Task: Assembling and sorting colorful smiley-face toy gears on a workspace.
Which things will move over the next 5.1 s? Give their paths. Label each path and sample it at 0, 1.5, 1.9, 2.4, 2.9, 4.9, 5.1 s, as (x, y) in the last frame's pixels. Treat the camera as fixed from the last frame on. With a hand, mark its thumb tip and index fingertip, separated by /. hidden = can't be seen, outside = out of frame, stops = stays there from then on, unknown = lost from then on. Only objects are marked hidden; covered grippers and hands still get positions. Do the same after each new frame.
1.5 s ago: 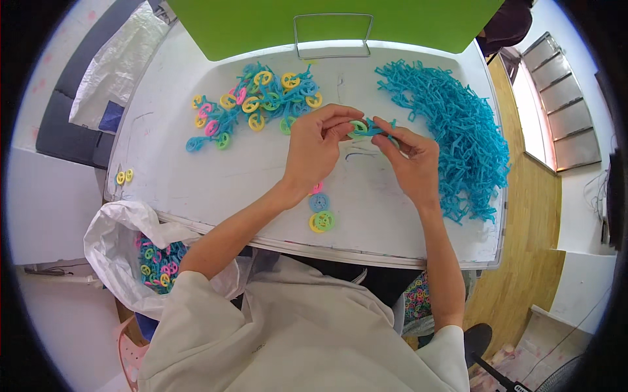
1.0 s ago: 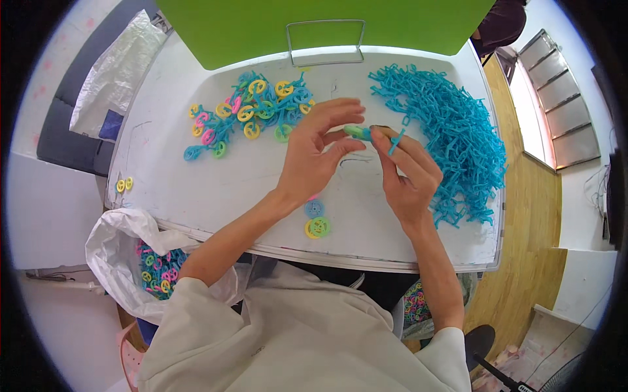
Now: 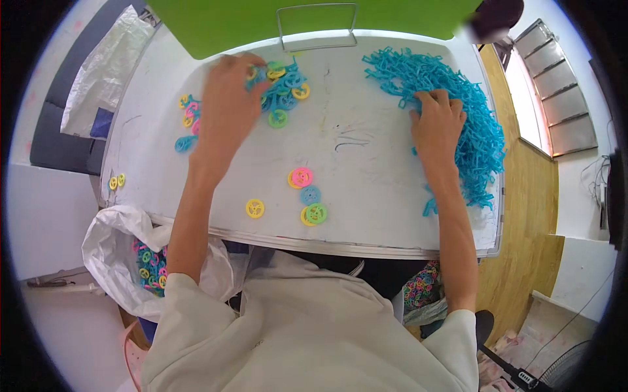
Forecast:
yellow smiley wheel: (293, 179) (346, 97) (344, 102) (357, 110) stops
teal plastic toy frame: hidden (374, 109) (370, 126) (377, 119) stops
left hand: (268, 88)/(263, 75) (352, 100)/(343, 98) (349, 97)/(349, 104) (355, 105)/(354, 111) (352, 108)/(349, 111) (345, 113)/(353, 112) (346, 109)/(357, 104)
right hand: (419, 112)/(420, 98) (386, 107)/(383, 95) (375, 127)/(372, 106) (369, 121)/(369, 104) (366, 118)/(365, 115) (371, 122)/(375, 113) (367, 125)/(370, 111)

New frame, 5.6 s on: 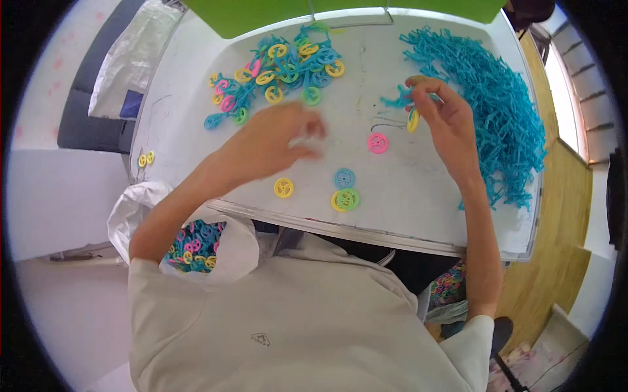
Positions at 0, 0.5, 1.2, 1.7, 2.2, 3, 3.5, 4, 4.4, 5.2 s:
yellow smiley wheel: (413, 121) hidden hidden (417, 117) (440, 109) (436, 108) hidden hidden hidden hidden
teal plastic toy frame: (404, 99) (408, 98) (410, 102) (421, 94) (427, 92) (423, 89) hidden hidden hidden hidden
yellow smiley wheel: (284, 187) (377, 79) (391, 85) (400, 84) (407, 86) (404, 83) hidden hidden hidden hidden
green woven sack: (446, 292) (446, 292) (446, 292) (446, 292) (446, 292) (446, 292) (446, 292) (446, 292) (446, 292) (494, 290)
left hand: (316, 150)/(321, 135) (376, 86)/(379, 76) (392, 86)/(397, 87) (395, 85)/(404, 78) (401, 86)/(407, 77) (398, 85)/(403, 74) (283, 33)/(284, 25) (442, 315)/(452, 311) (446, 291)/(450, 289) (503, 271)/(506, 267)
right hand: (412, 95)/(407, 92) (403, 107)/(406, 95) (410, 107)/(409, 96) (414, 97)/(416, 83) (416, 98)/(419, 79) (415, 96)/(420, 75) (467, 134)/(472, 97) (493, 298)/(495, 292) (454, 267)/(457, 266) (472, 255)/(482, 256)

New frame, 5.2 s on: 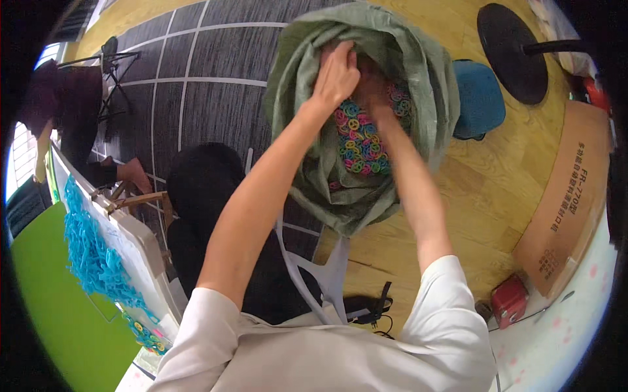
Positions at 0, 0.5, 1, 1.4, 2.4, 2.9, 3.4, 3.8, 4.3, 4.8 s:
handful of colorful smiley wheels: hidden hidden (368, 149) (370, 141) (448, 168) (149, 376) (161, 347) (161, 337) (154, 328) (157, 332)
green woven sack: (361, 118) (363, 135) stops
left hand: (359, 51)/(358, 40) (350, 99)/(348, 81) (358, 133)/(358, 116) (370, 131)/(366, 123) (430, 256)/(429, 158) (153, 387)/(139, 368) (161, 355)/(152, 346) (166, 343)/(157, 338) (166, 342)/(152, 336) (142, 333)/(131, 328)
right hand: (356, 84)/(361, 63) (361, 93)/(366, 82) (381, 136)/(383, 132) (381, 133)/(374, 130) (511, 182)/(475, 132) (145, 382)/(130, 362) (154, 348)/(149, 333) (155, 339)/(148, 333) (147, 324)/(141, 322) (145, 317)/(141, 315)

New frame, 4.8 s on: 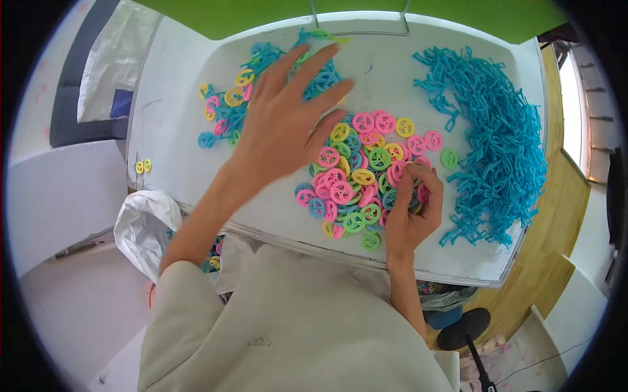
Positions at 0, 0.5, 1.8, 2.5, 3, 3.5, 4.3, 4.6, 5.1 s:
pile of assembled wheeled toys: (257, 90) (243, 91) (234, 99) stops
handful of colorful smiley wheels: hidden hidden hidden hidden hidden (421, 259) (443, 269) (449, 274) (476, 326)
green woven sack: (444, 295) (444, 295) (444, 295) (437, 270) (440, 259) (445, 279) stops
left hand: (323, 109)/(339, 84) (278, 96)/(287, 71) (423, 296)/(429, 294) (389, 248)/(401, 230) (399, 246)/(408, 227) (438, 252)/(441, 247) (449, 273)/(450, 265) (456, 279)/(457, 273) (476, 338)/(484, 328)
right hand: (406, 177)/(410, 169) (410, 180)/(415, 173) (427, 278)/(426, 273) (395, 268)/(401, 268) (424, 262)/(413, 264) (433, 267)/(421, 260) (442, 274)/(442, 262) (448, 281)/(449, 270) (462, 317)/(463, 300)

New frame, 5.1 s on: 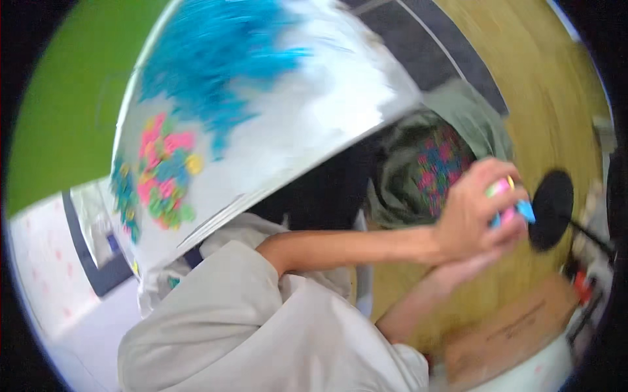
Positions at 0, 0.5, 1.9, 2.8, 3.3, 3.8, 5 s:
handful of colorful smiley wheels: (506, 202) (111, 203) (123, 190) (140, 175) stops
teal plastic toy frame: hidden hidden hidden hidden hidden (139, 82) (134, 134)
left hand: (513, 222)/(514, 193) (97, 210)/(87, 195) (125, 204)/(119, 194) (182, 224)/(147, 208) (119, 200)/(107, 191) (141, 130)/(137, 124) (122, 142)/(129, 140)
right hand: (475, 205)/(457, 181) (122, 175)/(136, 157) (132, 162)/(127, 154) (159, 181)/(155, 157) (154, 94)/(149, 83) (136, 92)/(137, 73) (137, 140)/(131, 135)

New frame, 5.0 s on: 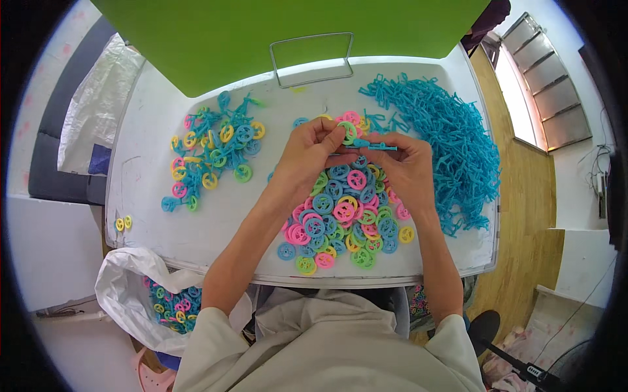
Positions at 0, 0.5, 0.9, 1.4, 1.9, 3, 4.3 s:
green smiley wheel: (345, 132) (349, 137) (354, 130) (359, 136) (358, 133) (355, 138) hidden
teal plastic toy frame: (374, 146) (379, 151) (378, 130) (379, 140) (378, 142) (381, 137) (381, 138)
left hand: (344, 127)/(348, 134) (346, 139)/(348, 139) (349, 136)/(352, 123) (354, 134)/(357, 122) (347, 135)/(352, 125) (352, 143)/(355, 128) (353, 135)/(354, 137)
right hand: (368, 154)/(364, 140) (368, 161)/(367, 147) (372, 142)/(380, 122) (367, 149)/(371, 133) (369, 147)/(379, 132) (384, 140)/(381, 129) (370, 150)/(369, 137)

